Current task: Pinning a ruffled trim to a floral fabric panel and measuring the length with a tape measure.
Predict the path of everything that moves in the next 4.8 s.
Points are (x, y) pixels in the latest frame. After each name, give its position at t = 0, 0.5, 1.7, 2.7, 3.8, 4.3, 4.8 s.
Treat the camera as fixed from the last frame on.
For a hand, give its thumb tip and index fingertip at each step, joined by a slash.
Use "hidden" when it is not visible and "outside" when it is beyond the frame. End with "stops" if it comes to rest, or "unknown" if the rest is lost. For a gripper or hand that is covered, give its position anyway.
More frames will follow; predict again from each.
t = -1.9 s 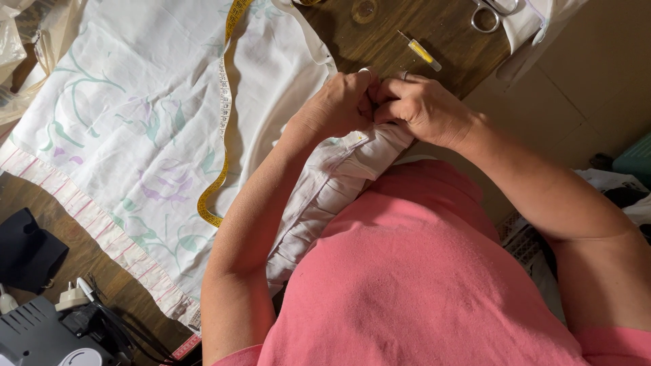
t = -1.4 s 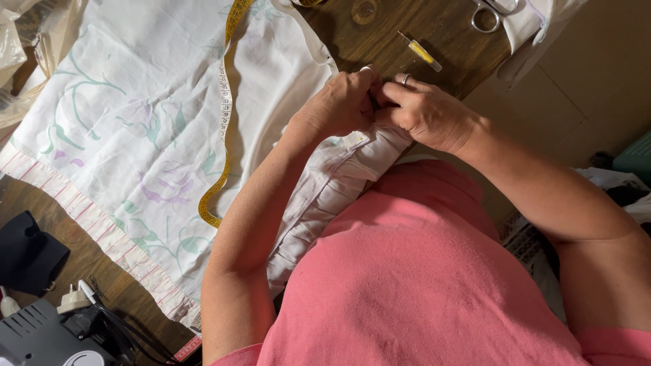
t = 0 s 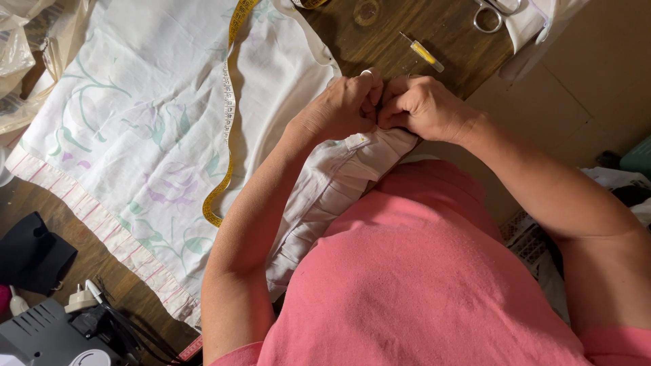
white floral fabric panel with ruffled trim: (188, 142) (189, 142) (188, 143) (190, 134) (211, 160) stops
left hand: (373, 128)/(374, 103) (373, 137)/(377, 107) (368, 126)/(368, 91) (386, 117)/(380, 119) unknown
right hand: (376, 127)/(376, 121) (374, 132)/(378, 124) (382, 142)/(388, 104) (399, 128)/(407, 118) (468, 148)/(470, 148) (489, 124)/(488, 120) (520, 117)/(520, 114)

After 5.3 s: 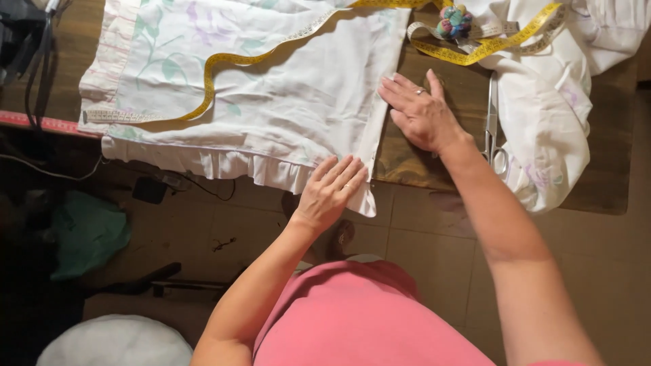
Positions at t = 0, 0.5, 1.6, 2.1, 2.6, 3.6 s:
white floral fabric panel with ruffled trim: (259, 71) (254, 80) (272, 59) (269, 41) (284, 68) (231, 148)
yellow and white tape measure: (320, 22) (320, 22) (320, 22) (294, 27) (326, 28) (457, 34)
left hand: (355, 180)/(368, 169) (360, 180)/(366, 173) (362, 183)/(366, 175) (219, 174)/(206, 163) (131, 141)/(136, 154) outside
right hand: (392, 111)/(379, 90) (387, 135)/(378, 104) (362, 110)/(361, 79) (305, 35)/(302, 26) unknown

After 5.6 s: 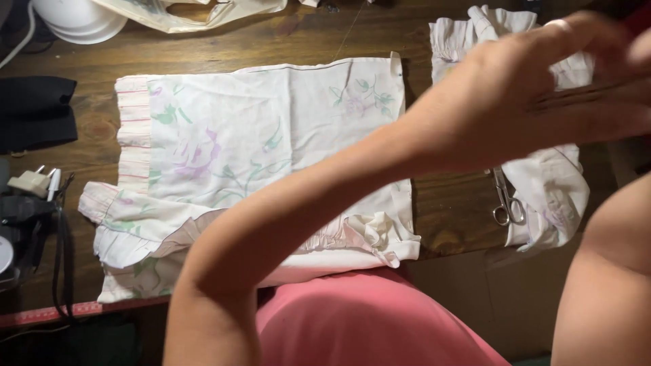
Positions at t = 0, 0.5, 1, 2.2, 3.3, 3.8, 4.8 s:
yellow and white tape measure: (580, 97) (338, 126) (311, 132) (336, 127) (303, 126) (308, 127) (310, 122)
left hand: (634, 126)/(618, 72) (184, 155)/(184, 164) (135, 141)/(114, 144) (121, 135)/(114, 130) (128, 126)/(125, 132) (186, 137)/(154, 125) (214, 138)/(142, 122)

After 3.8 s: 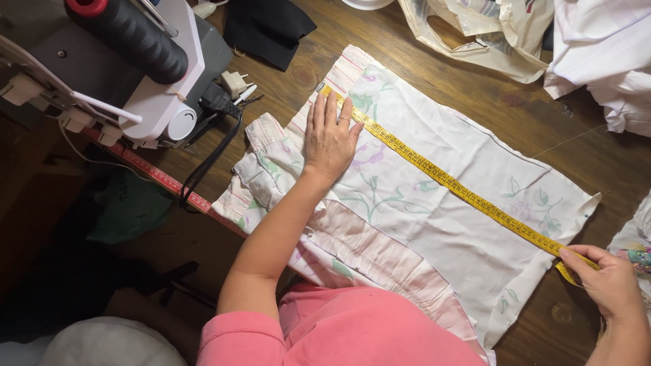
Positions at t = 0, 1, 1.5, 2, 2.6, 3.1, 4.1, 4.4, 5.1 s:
white floral fabric panel with ruffled trim: (412, 208) (412, 208) (412, 208) (412, 208) (412, 208) (412, 208) (412, 208) (412, 208) (404, 184)
yellow and white tape measure: (463, 191) (473, 191) (471, 194) (463, 191) (468, 190) (452, 187) (445, 185) (453, 187) (444, 186)
left hand: (361, 125)/(348, 99) (386, 146)/(343, 93) (379, 142)/(380, 119) (539, 256)/(572, 227) (546, 250)/(575, 225) (530, 257)/(565, 224) (524, 261)/(550, 229) (532, 257)/(554, 229) (518, 255)/(549, 227)
right hand: (562, 253)/(561, 251) (561, 248)/(567, 252) (558, 247)/(564, 253) (558, 250)/(561, 247) (594, 187)/(596, 195) (568, 244)/(577, 246) (590, 243)/(588, 257) (562, 263)/(565, 272) (552, 248)/(554, 257)

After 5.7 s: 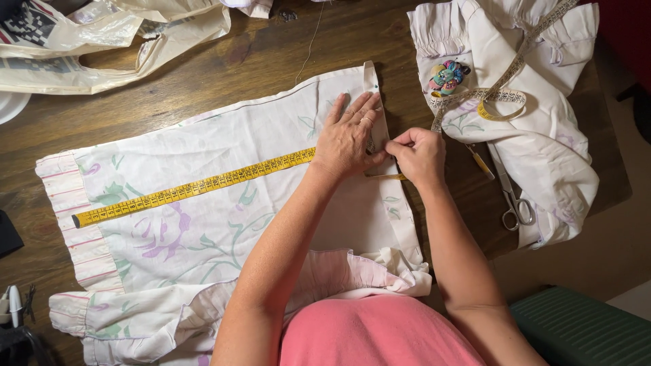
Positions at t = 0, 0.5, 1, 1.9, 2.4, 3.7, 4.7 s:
white floral fabric panel with ruffled trim: (234, 208) (231, 212) (234, 212) (233, 212) (233, 208) (263, 199) (253, 168)
yellow and white tape measure: (280, 163) (282, 161) (279, 162) (279, 161) (279, 157) (483, 107) (496, 81)
left hand: (385, 152)/(379, 112) (384, 154)/(381, 115) (382, 149)/(386, 116) (383, 149)/(386, 112) (383, 152)/(377, 98) (248, 342)/(218, 329) (181, 283)/(133, 258)
right hand: (387, 142)/(392, 144) (390, 134)/(394, 139) (386, 136)/(392, 144) (383, 128)/(389, 132) (388, 136)/(393, 132) (502, 117)/(504, 93) (416, 170)/(415, 143)

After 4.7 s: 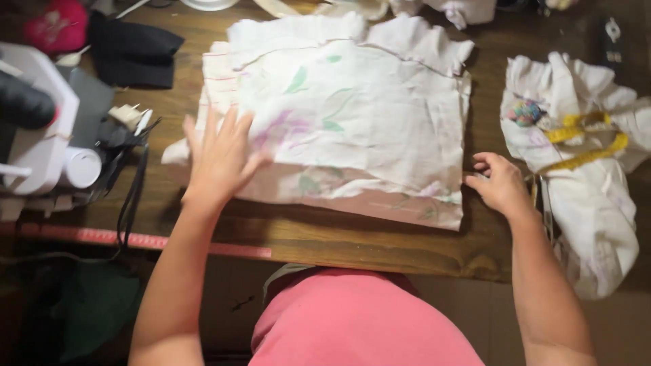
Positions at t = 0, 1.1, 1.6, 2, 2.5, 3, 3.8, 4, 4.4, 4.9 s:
white floral fabric panel with ruffled trim: (336, 127) (325, 167) (337, 164) (346, 154) (346, 155) (360, 149) (339, 156) (340, 155) (341, 151) (225, 241)
left hand: (268, 156)/(251, 117) (202, 211)/(177, 205) (207, 131)/(187, 122) (196, 113)/(200, 98) (245, 123)/(247, 116) (223, 89)/(221, 90) (216, 93)/(203, 92) (222, 95)/(203, 87) (191, 81)/(191, 88) outside
right hand: (468, 180)/(474, 158) (443, 172)/(451, 163) (430, 94)/(440, 81) (459, 80)/(475, 72) (424, 111)/(428, 101) (469, 93)/(479, 87) (457, 109)/(478, 104) (453, 109)/(475, 100) (463, 95)/(469, 79) unknown

